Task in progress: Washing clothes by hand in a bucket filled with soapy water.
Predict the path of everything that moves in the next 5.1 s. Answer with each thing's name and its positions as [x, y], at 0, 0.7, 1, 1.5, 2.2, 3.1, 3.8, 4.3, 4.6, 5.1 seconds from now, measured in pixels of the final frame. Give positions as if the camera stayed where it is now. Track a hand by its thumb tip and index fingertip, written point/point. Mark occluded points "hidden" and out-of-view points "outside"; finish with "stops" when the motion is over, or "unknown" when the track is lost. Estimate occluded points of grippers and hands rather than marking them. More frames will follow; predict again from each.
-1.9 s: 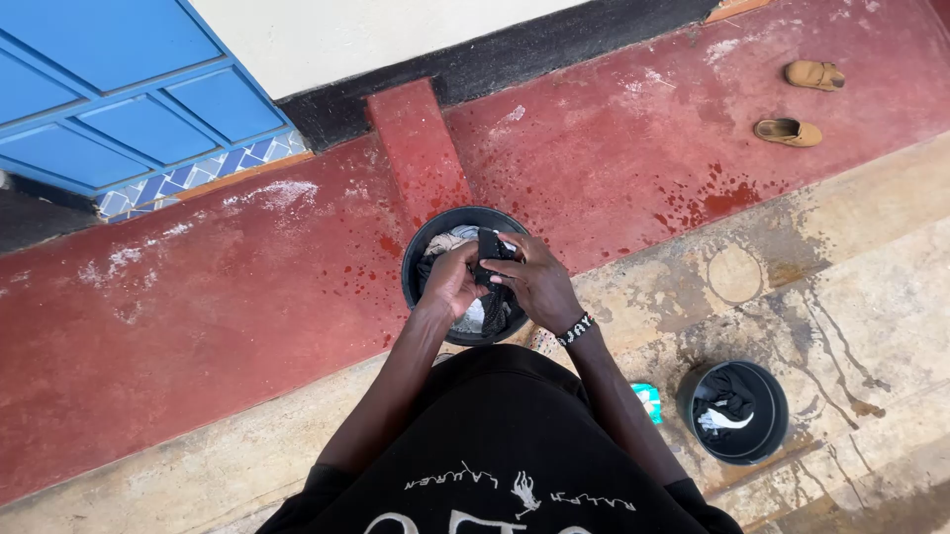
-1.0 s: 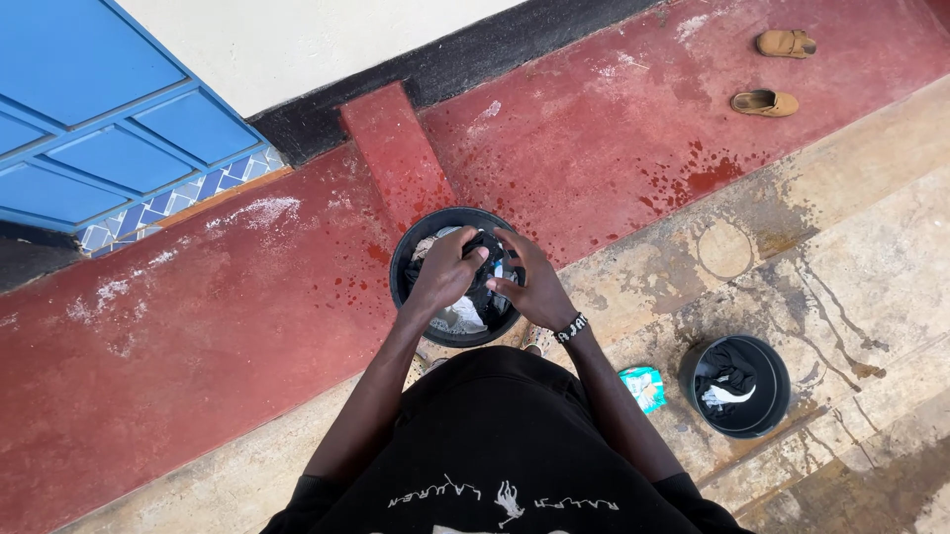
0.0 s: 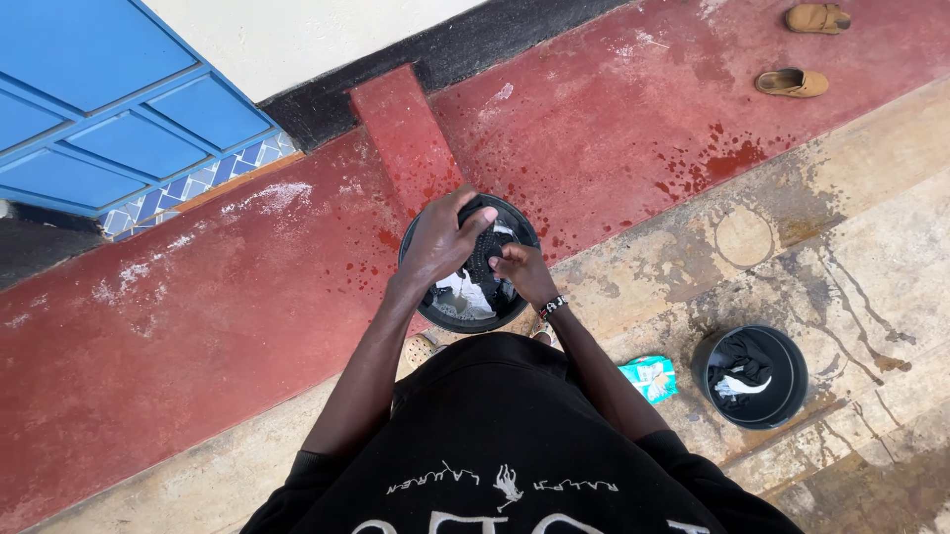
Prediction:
black polka-dot sock: [481, 249] [463, 240] [458, 241] [508, 252] [495, 242] [477, 255] [469, 222] [463, 217] [480, 286] [458, 204]
left hand: [492, 211]/[476, 213] [459, 195]/[451, 211] [409, 202]/[407, 216] [515, 246]/[501, 243] [492, 214]/[500, 214] [456, 214]/[470, 220] [454, 200]/[470, 222] [445, 189]/[462, 219] [464, 192]/[479, 209] [446, 184]/[459, 210]
right hand: [491, 260]/[498, 267] [492, 243]/[507, 264] [517, 219]/[531, 243] [509, 205]/[504, 211] [550, 236]/[552, 229] [502, 237]/[504, 232] [459, 248]/[477, 261] [438, 261]/[457, 264] [469, 212]/[478, 223] [448, 224]/[463, 237]

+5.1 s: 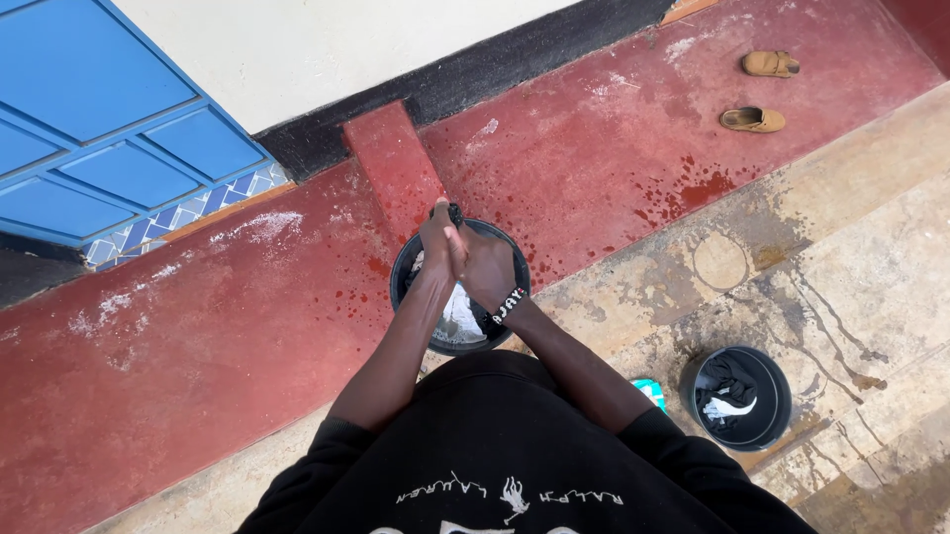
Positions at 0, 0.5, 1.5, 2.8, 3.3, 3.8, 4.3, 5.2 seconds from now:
black polka-dot sock: [454, 217] [474, 254] [466, 241] [476, 253] [470, 283] [470, 280] [474, 256] [477, 264]
left hand: [440, 200]/[453, 225] [453, 213]/[466, 222] [456, 219]/[448, 216] [472, 213]/[479, 228] [467, 211]/[482, 242] [459, 215]/[471, 245] [469, 220]/[479, 233] [464, 235]/[478, 252]
right hand: [448, 232]/[461, 246] [480, 222]/[487, 238] [470, 247]/[474, 223] [485, 233]/[490, 250] [443, 278]/[467, 271] [451, 260]/[470, 277] [483, 230]/[493, 248] [443, 256]/[462, 247]

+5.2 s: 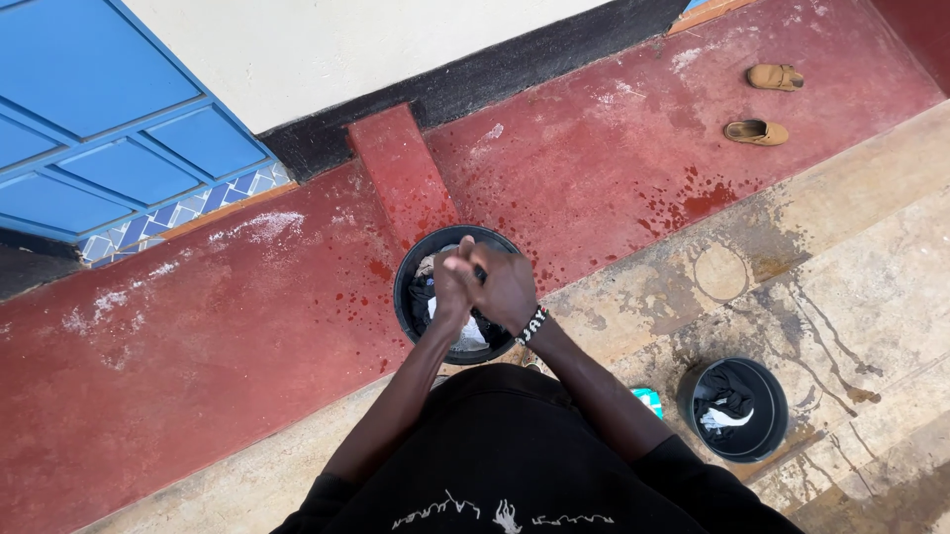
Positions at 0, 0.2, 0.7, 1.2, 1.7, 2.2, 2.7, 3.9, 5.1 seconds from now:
black polka-dot sock: [479, 274] [483, 288] [488, 265] [491, 263] [459, 285] [461, 293] [483, 260] [475, 274] [476, 281]
left hand: [468, 245]/[480, 262] [481, 216]/[485, 254] [480, 234]/[487, 249] [472, 280]/[464, 282] [436, 234]/[450, 251] [456, 228]/[467, 256] [476, 261]/[474, 243] [463, 234]/[481, 248] [476, 260]/[473, 257]
right hand: [447, 267]/[466, 258] [487, 215]/[493, 236] [471, 239]/[477, 242] [525, 226]/[543, 249] [446, 284]/[448, 261] [445, 268]/[463, 285] [502, 243]/[519, 248] [478, 238]/[489, 257] [479, 305]/[493, 255]

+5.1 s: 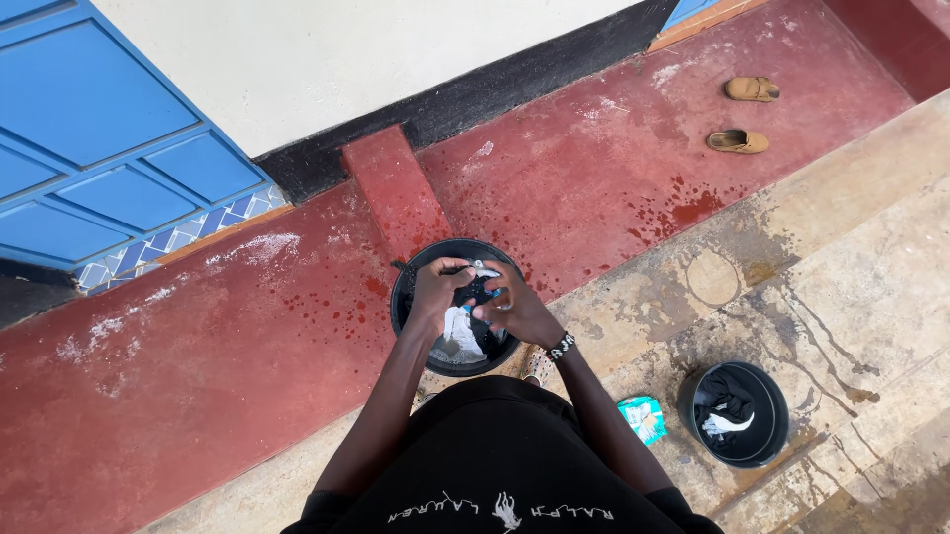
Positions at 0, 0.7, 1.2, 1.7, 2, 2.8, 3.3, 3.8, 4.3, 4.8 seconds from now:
black polka-dot sock: [472, 291] [501, 278] [483, 273] [500, 269] [493, 266] [498, 283] [495, 323] [490, 323] [486, 322] [486, 307]
left hand: [471, 270]/[469, 267] [491, 295]/[495, 273] [482, 273]/[486, 268] [504, 290]/[509, 275] [492, 279]/[497, 274] [477, 254]/[483, 252] [477, 247]/[499, 271] [484, 250]/[487, 277] [475, 267]/[491, 274] [474, 257]/[484, 273]
right hand: [475, 313]/[488, 265] [491, 275]/[489, 265] [500, 280]/[489, 257] [515, 266]/[524, 263] [511, 265]/[517, 245] [527, 262]/[522, 260] [489, 261]/[494, 275] [462, 281]/[476, 296] [483, 265]/[483, 274] [489, 272]/[494, 280]

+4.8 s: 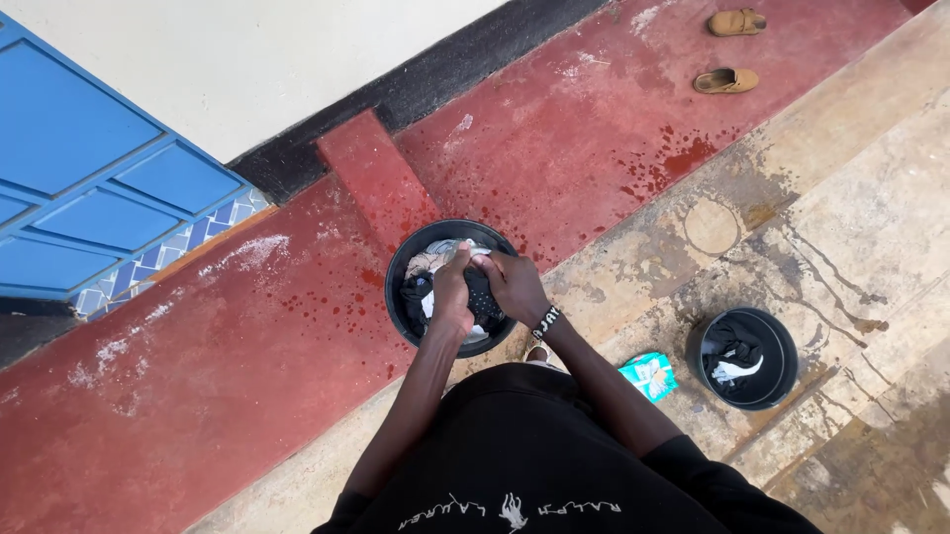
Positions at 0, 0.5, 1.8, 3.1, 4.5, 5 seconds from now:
black polka-dot sock: [479, 294] [483, 291] [447, 274] [443, 290] [425, 295] [440, 284]
left hand: [462, 243]/[475, 259] [469, 262]/[470, 284] [428, 245]/[444, 245] [429, 244]/[444, 264] [415, 240]/[423, 253] [426, 241]/[426, 264]
right hand: [479, 259]/[485, 265] [480, 276]/[488, 265] [449, 266]/[460, 257] [422, 324]/[429, 320] [413, 309]/[422, 302] [426, 269]/[439, 280]

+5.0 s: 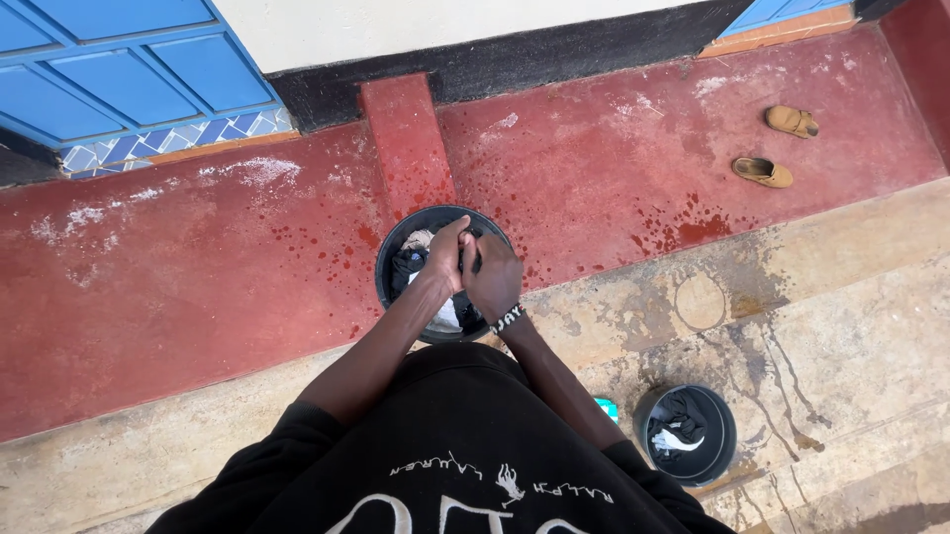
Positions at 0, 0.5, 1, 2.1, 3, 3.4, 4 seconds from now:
black polka-dot sock: [471, 261] [448, 256] [456, 296] [478, 281] [485, 289] [481, 309] [472, 297]
left hand: [463, 218]/[458, 239] [417, 214]/[443, 208] [442, 219]/[452, 248] [469, 247]/[480, 256] [415, 261]/[421, 256] [421, 294]/[419, 287] [442, 289]/[437, 291]
right hand: [471, 240]/[479, 255] [459, 288]/[474, 277] [427, 297]/[447, 297] [490, 248]/[496, 261] [546, 288]/[545, 294] [531, 300]/[526, 292] [491, 307]/[492, 304]

